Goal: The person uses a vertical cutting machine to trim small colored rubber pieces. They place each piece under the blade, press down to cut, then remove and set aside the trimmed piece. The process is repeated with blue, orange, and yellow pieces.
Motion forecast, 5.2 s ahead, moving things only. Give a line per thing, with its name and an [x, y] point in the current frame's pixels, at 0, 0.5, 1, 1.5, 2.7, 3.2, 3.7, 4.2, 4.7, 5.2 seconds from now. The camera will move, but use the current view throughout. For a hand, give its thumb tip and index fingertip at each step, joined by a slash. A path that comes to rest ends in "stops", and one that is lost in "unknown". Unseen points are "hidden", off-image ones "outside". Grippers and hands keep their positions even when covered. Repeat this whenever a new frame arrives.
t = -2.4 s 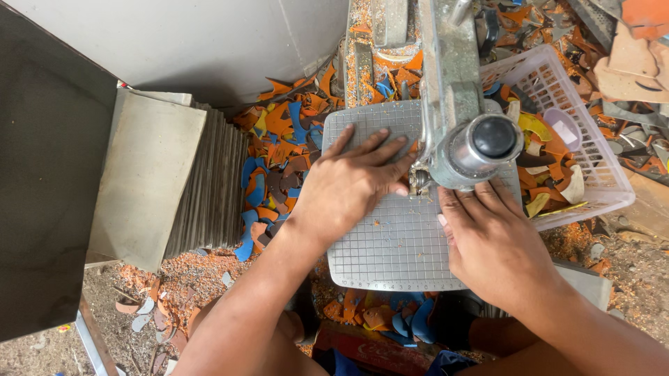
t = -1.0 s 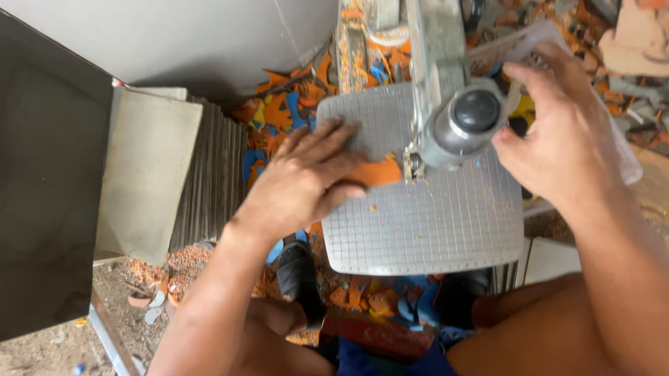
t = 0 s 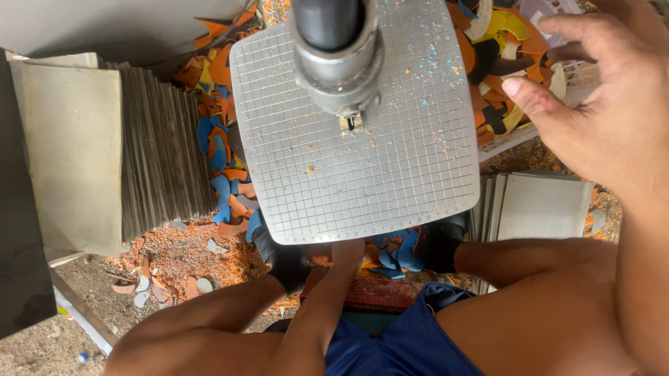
curved orange rubber piece: hidden hidden [390, 297] [358, 207] [350, 193] [364, 184] [369, 179] [375, 177] [368, 173] [358, 172]
left hand: [365, 246]/[364, 228] [366, 248]/[366, 235] [360, 285]/[382, 277] [328, 240]/[348, 208] [364, 249]/[332, 194] [378, 231]/[341, 187] [386, 225]/[344, 185] [390, 218]/[349, 182] [376, 217]/[343, 180] [372, 228]/[332, 176]
right hand: [517, 84]/[551, 32] [503, 95]/[534, 45] [495, 91]/[531, 35] [490, 112]/[522, 50] [400, 246]/[392, 180] [419, 204]/[408, 175] [429, 190]/[417, 162] [432, 188]/[424, 159] [420, 186]/[413, 160] [407, 196]/[406, 164]

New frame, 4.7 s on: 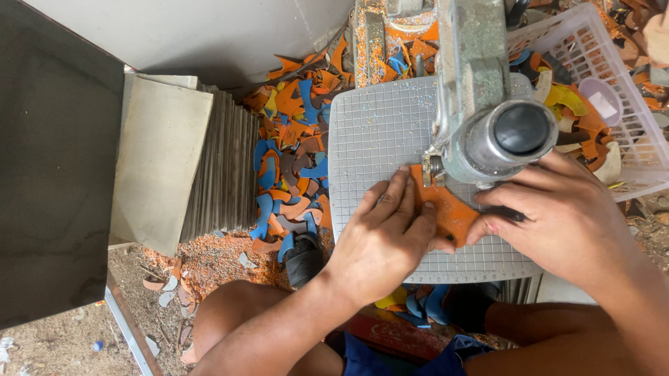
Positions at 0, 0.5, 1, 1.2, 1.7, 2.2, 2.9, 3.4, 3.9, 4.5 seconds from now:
curved orange rubber piece: [443, 207] [437, 204] [432, 198] [432, 196] [428, 190] [426, 184] [423, 180] [422, 175] [422, 171] [422, 165]
left hand: [450, 246]/[423, 209] [449, 254]/[418, 204] [455, 233]/[413, 196] [450, 232]/[412, 192] [443, 227]/[410, 184] [431, 225]/[411, 175] [425, 216]/[413, 169] [422, 212]/[413, 166] [415, 201]/[412, 161] [415, 193]/[414, 154]
right hand: [487, 226]/[486, 203] [475, 233]/[480, 205] [495, 235]/[475, 202] [487, 237]/[468, 197] [457, 245]/[455, 176] [450, 237]/[452, 175] [447, 236]/[453, 176] [443, 234]/[452, 180] [440, 231]/[456, 180] [444, 219]/[455, 170]

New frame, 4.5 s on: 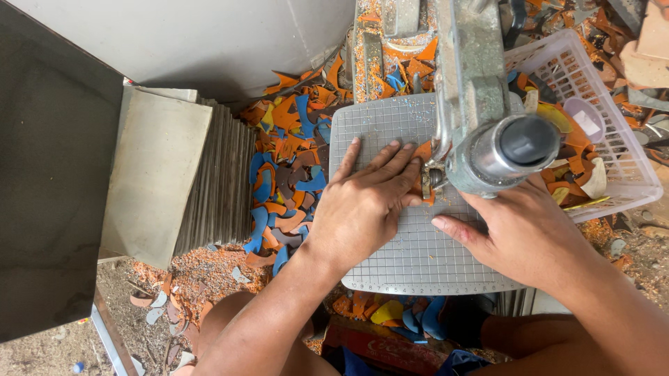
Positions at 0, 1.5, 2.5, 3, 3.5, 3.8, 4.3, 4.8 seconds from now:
curved orange rubber piece: [422, 174] [405, 140] [340, 164] [318, 175] [270, 178] stops
yellow rubber piece: [386, 311] [386, 311] [386, 311] [386, 311] [386, 311] [386, 311] [406, 328] [442, 358]
left hand: [418, 201]/[418, 163] [378, 163]/[396, 122] [306, 171]/[333, 147] [285, 203]/[302, 165] [312, 281]/[300, 263] [370, 303]/[368, 283] [396, 288]/[394, 274] [424, 364]/[435, 348]
right hand: [445, 227]/[456, 180] [469, 176]/[461, 113] [484, 151]/[497, 107] [485, 149]/[515, 157] [481, 156]/[489, 157] [488, 151]/[483, 150] [483, 148]/[483, 153] [482, 149]/[503, 100]

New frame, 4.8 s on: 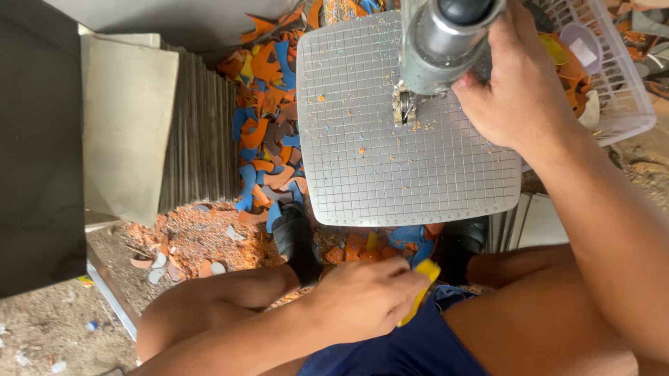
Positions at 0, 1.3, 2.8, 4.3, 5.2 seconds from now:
yellow rubber piece: [419, 288] [405, 155] [405, 150] [385, 143] [386, 135]
left hand: [405, 300]/[417, 285] [397, 185]/[379, 144] [398, 178]/[380, 149] [430, 203]/[365, 149] [419, 174]/[368, 146]
right hand: [461, 69]/outside [438, 200]/[446, 97] [435, 193]/[437, 86] [432, 174]/[417, 113] [438, 145]/[418, 115]

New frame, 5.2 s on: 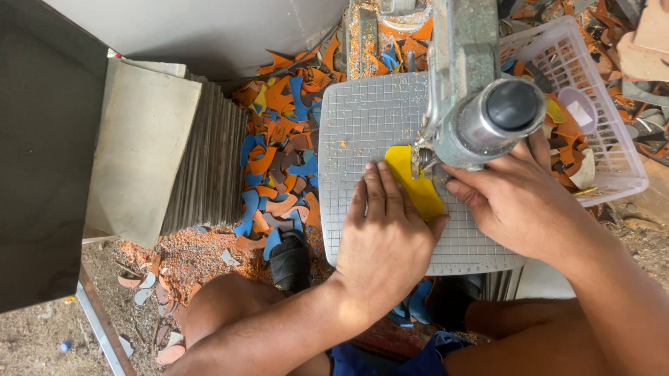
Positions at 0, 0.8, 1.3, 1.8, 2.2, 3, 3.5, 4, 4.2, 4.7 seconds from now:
yellow rubber piece: [414, 183] [415, 175] [417, 171] [417, 165] [417, 159] [419, 152] [420, 147] [413, 137] [399, 126] [276, 133]
left hand: [441, 220]/[393, 190] [435, 219]/[391, 191] [428, 214]/[393, 166] [423, 210]/[394, 156] [418, 202]/[398, 148] [414, 192]/[408, 134] [413, 188]/[411, 137] [402, 168]/[422, 119] [381, 155]/[397, 121] [277, 161]/[263, 140]
right hand: [458, 193]/[440, 164] [459, 191]/[452, 174] [457, 191]/[454, 176] [455, 189]/[456, 176] [452, 185]/[453, 175] [452, 188]/[452, 174] [454, 191]/[455, 181] [455, 173]/[479, 117] [475, 178]/[464, 127] [511, 134]/[525, 78]

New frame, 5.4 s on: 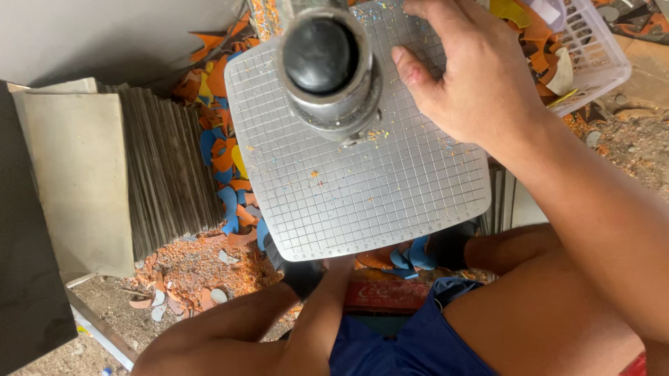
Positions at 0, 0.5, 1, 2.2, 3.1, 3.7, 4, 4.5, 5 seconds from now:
wide orange rubber piece: hidden hidden [347, 210] [337, 219] [354, 211] [364, 180] [366, 178] [373, 179] [367, 176]
left hand: [358, 249]/[350, 240] [353, 260]/[349, 252] [351, 260]/[335, 204] [322, 276]/[310, 244] [365, 267]/[308, 212] [389, 229]/[321, 184] [396, 228]/[320, 175] [405, 214]/[333, 177] [392, 222]/[322, 176]
right hand: [406, 51]/[415, 11] [404, 50]/[416, 13] [400, 54]/[407, 1] [393, 206]/[394, 179] [414, 227]/[394, 190] [422, 187]/[402, 145] [425, 180]/[405, 142] [428, 192]/[407, 136] [421, 186]/[414, 147]

